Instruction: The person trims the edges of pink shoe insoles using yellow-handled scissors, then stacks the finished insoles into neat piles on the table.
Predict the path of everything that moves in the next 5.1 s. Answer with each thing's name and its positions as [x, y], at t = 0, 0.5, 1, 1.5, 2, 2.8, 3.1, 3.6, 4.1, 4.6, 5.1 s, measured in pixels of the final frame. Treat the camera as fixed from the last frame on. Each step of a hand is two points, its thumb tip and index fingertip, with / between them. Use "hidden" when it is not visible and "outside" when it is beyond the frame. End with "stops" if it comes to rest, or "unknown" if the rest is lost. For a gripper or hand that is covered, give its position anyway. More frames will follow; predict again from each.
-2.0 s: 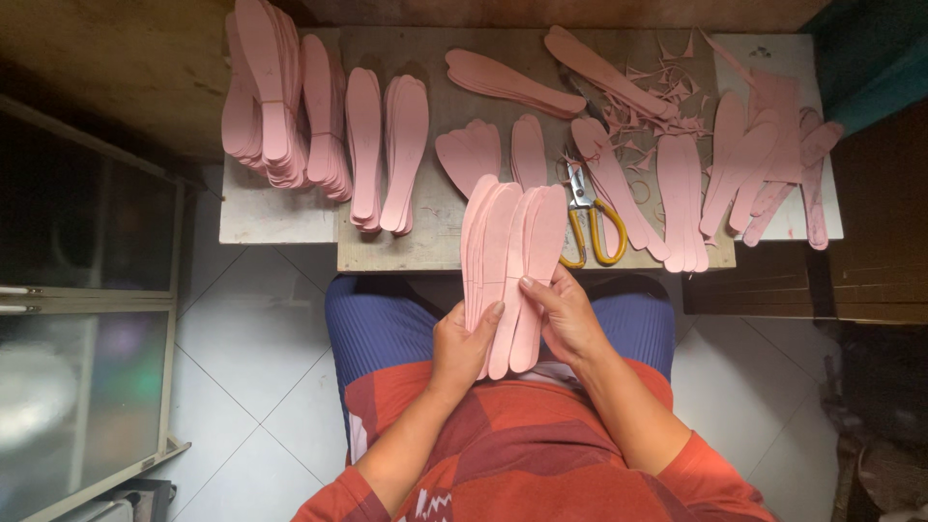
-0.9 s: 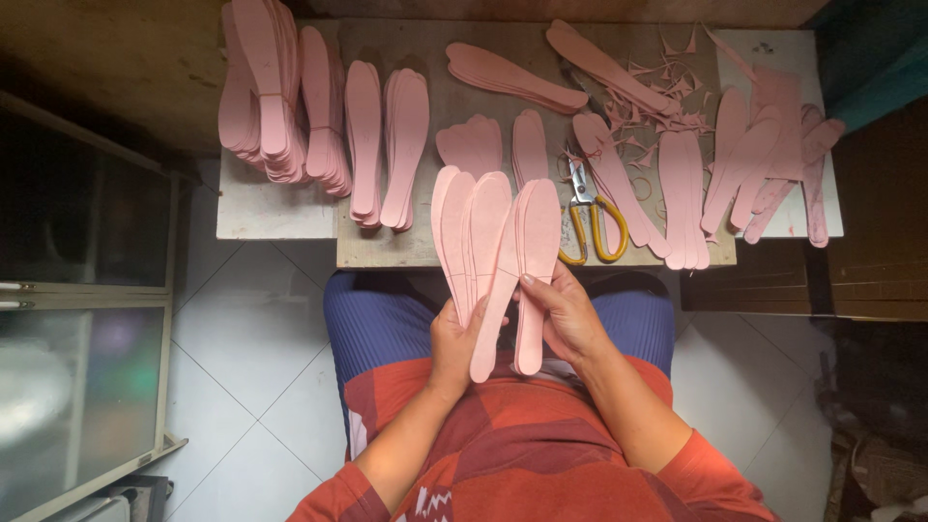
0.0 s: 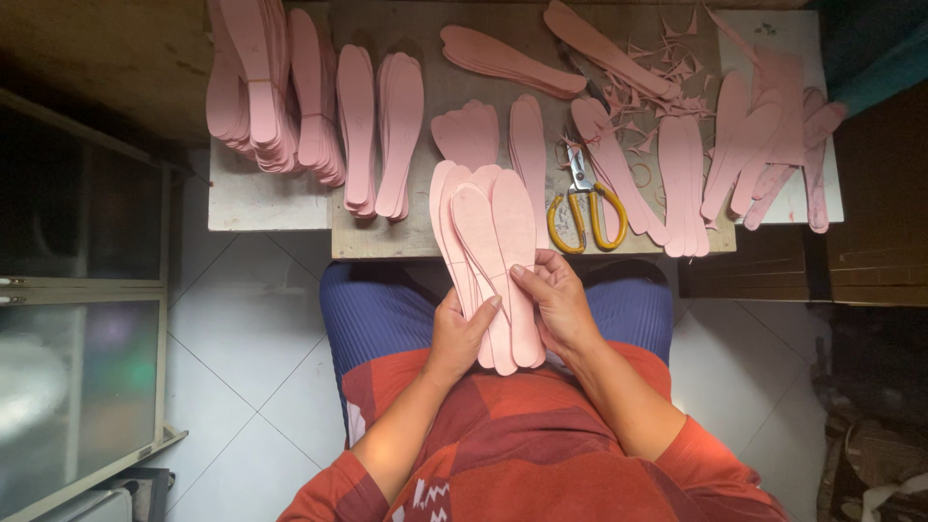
stack of pink insoles: [489, 267] [471, 267] [473, 265] [486, 262] [491, 264] [489, 268] [492, 265] [511, 265] [521, 272] [533, 311] [518, 303]
single pink insole: hidden [564, 234] [606, 190] [598, 181] stops
left hand: [498, 300]/[492, 281] [487, 299]/[481, 282] [488, 294]/[480, 272] [500, 294]/[488, 273] [501, 292]/[487, 273] [488, 288]/[483, 278] [484, 285]/[488, 276] [491, 285]/[492, 281] [516, 328]/[512, 279] [542, 355]/[544, 307] [521, 335]/[506, 306]
right hand: [517, 270]/[522, 257] [566, 241]/[563, 232] [610, 190]/[608, 173] [505, 272]/[510, 258] [508, 269]/[506, 256] [511, 267]/[501, 259] [525, 260]/[515, 254] [532, 255]/[519, 246] [531, 269]/[518, 249] [546, 272]/[547, 258] [525, 262]/[537, 258]

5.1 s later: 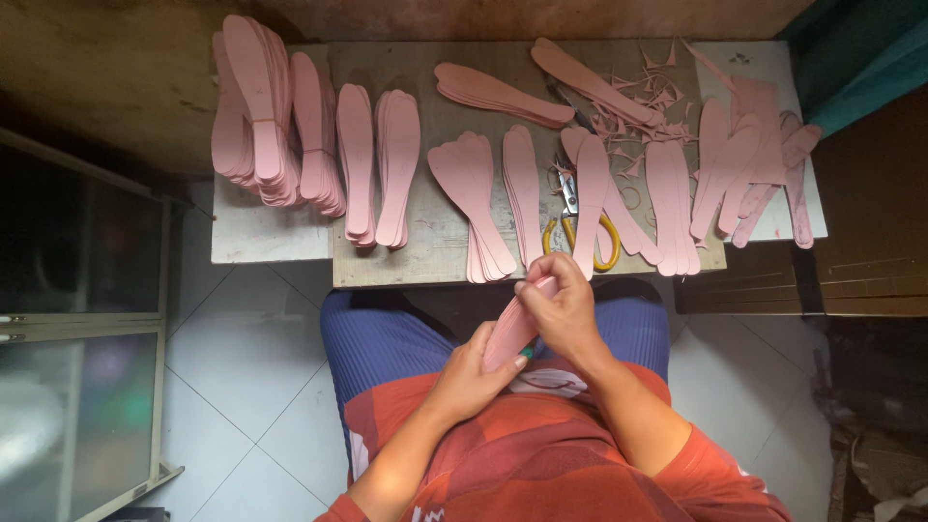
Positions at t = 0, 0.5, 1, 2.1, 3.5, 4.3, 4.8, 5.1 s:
stack of pink insoles: [515, 326] [420, 301] [415, 299] [431, 298] [454, 187] [455, 202] stops
stack of pink insoles: [476, 203] [469, 192] [460, 205] [475, 209] [556, 219] [475, 239] [532, 282] [521, 301]
left hand: [519, 359]/[503, 330] [428, 325]/[426, 314] [421, 318]/[415, 305] [431, 317]/[422, 304] [460, 205]/[426, 178] [494, 256]/[504, 261] [525, 315]/[486, 262] [512, 306]/[518, 284]
right hand: [520, 286]/[532, 282] [458, 270]/[493, 210] [462, 284]/[434, 250] [470, 299]/[478, 253] [595, 275]/[601, 253] [522, 311]/[525, 288] [551, 276]/[550, 249] [548, 279]/[540, 257]

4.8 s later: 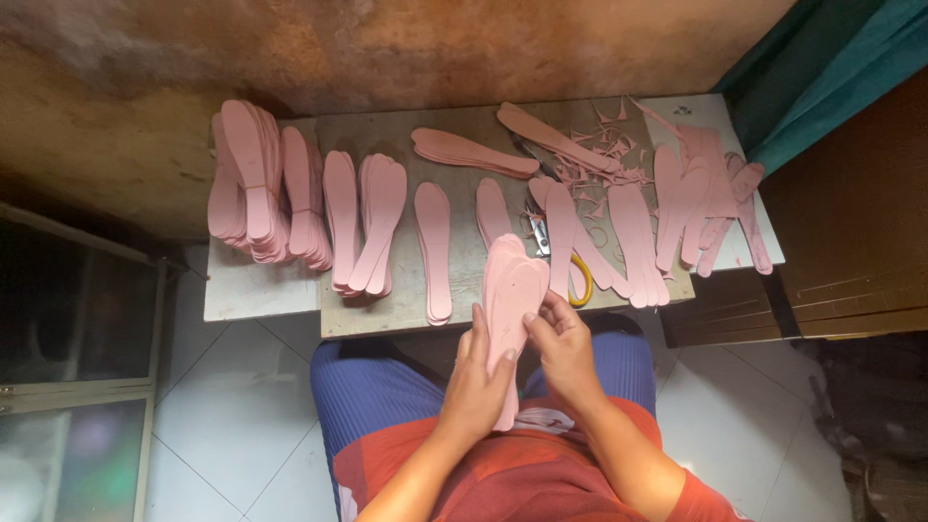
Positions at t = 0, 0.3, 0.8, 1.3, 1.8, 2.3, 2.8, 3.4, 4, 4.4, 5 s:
stack of pink insoles: [510, 322] [501, 341] [506, 345] [504, 341] [505, 344] [506, 344] [508, 347] [508, 342] stops
left hand: [508, 356]/[467, 306] [495, 348]/[500, 326] [492, 349]/[493, 321] [474, 336]/[484, 321] [485, 343]/[493, 327] [491, 346]/[488, 328] [482, 339]/[491, 327] [479, 337]/[491, 327] [480, 339]/[493, 328] [474, 336]/[488, 325] [479, 345]/[482, 323]
right hand: [529, 316]/[527, 290] [526, 319]/[518, 298] [524, 324]/[524, 301] [529, 320]/[528, 297] [523, 324]/[516, 302] [522, 325]/[513, 308] [527, 325]/[518, 313] [529, 327]/[517, 311] [533, 325]/[520, 310] stops

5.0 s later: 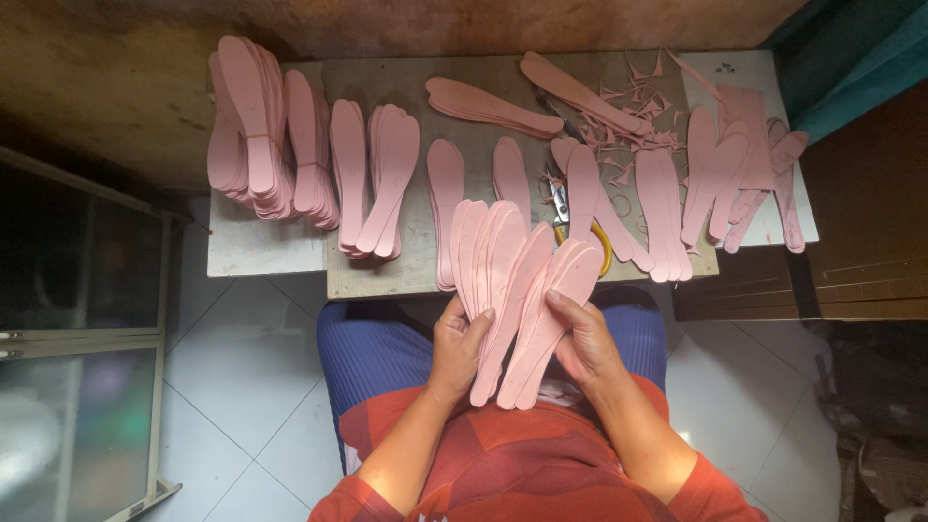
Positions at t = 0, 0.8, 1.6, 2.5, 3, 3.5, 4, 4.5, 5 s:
stack of pink insoles: [519, 307] [522, 311] [522, 311] [613, 292] [607, 310] [579, 323] [625, 291] [592, 320] [557, 330]
small stack of pink insoles: hidden hidden hidden [520, 303] [532, 328] [513, 352] [480, 218] [451, 205] [453, 209]
left hand: [491, 312]/[494, 291] [490, 311]/[481, 286] [476, 304]/[466, 284] [524, 343]/[506, 300] [534, 365]/[518, 340] [496, 379]/[488, 364] [455, 283]/[453, 288] [450, 256]/[433, 254] [455, 270]/[404, 249]
right hand: [554, 294]/[539, 280] [557, 296]/[545, 279] [560, 294]/[547, 279] [610, 275]/[602, 236] [598, 305]/[581, 288] [562, 308]/[556, 291] [638, 264]/[626, 249] [597, 291]/[584, 282] [565, 303]/[542, 293]

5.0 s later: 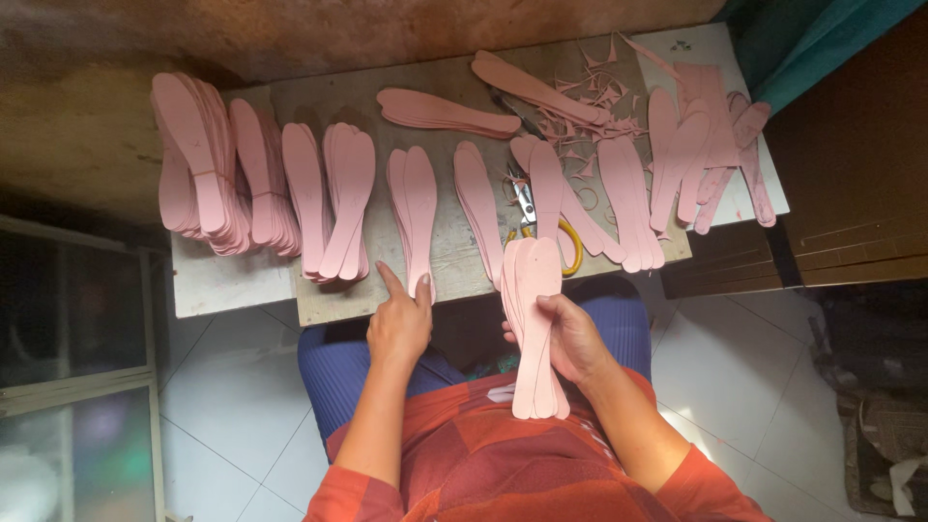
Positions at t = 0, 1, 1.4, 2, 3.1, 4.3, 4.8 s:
stack of pink insoles: [535, 328] [485, 313] [481, 315] [476, 321] [505, 327] [413, 222] [415, 224]
left hand: [427, 280]/[375, 262] [490, 333]/[496, 323] [471, 323]/[485, 310] [467, 326]/[482, 320] [531, 359]/[505, 309] [430, 271]/[418, 250] [412, 225]/[394, 204]
right hand: [540, 300]/[518, 292] [493, 311]/[493, 281] [518, 295]/[496, 290] [513, 295]/[503, 280] [502, 289]/[517, 264] [437, 253]/[444, 237] [441, 204]/[465, 176]

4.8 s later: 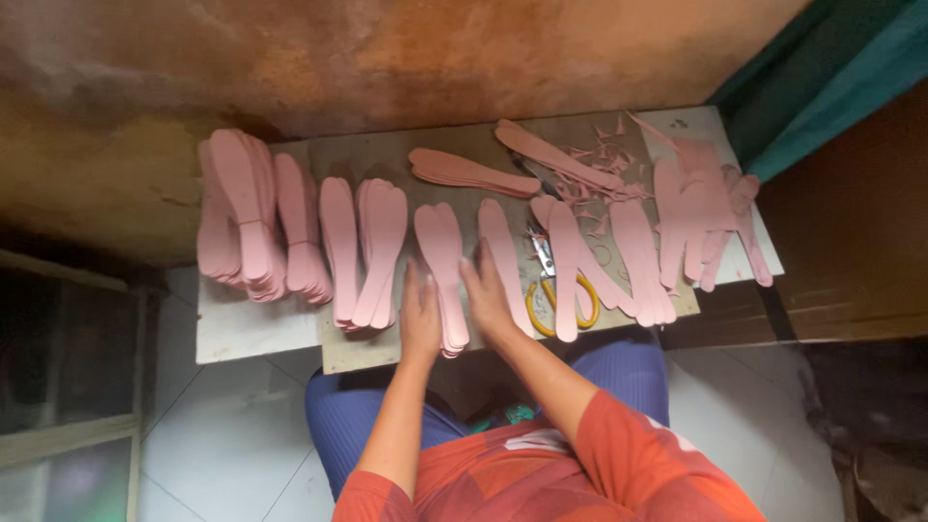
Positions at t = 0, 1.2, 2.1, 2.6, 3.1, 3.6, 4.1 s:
stack of pink insoles: [473, 173] [469, 174] [465, 161] [496, 258] [486, 360] [497, 375] [500, 374]
left hand: [431, 275]/[412, 254] [420, 294]/[401, 265] [426, 305]/[404, 267] [413, 296]/[404, 260] [485, 356]/[495, 351] [495, 380]/[496, 363] [489, 377]/[499, 361]
right hand: [460, 257]/[480, 230] [492, 174]/[490, 162] [478, 175]/[481, 164] [501, 292]/[488, 276] [507, 374]/[495, 366] [523, 352]/[519, 333] [527, 346]/[524, 327]

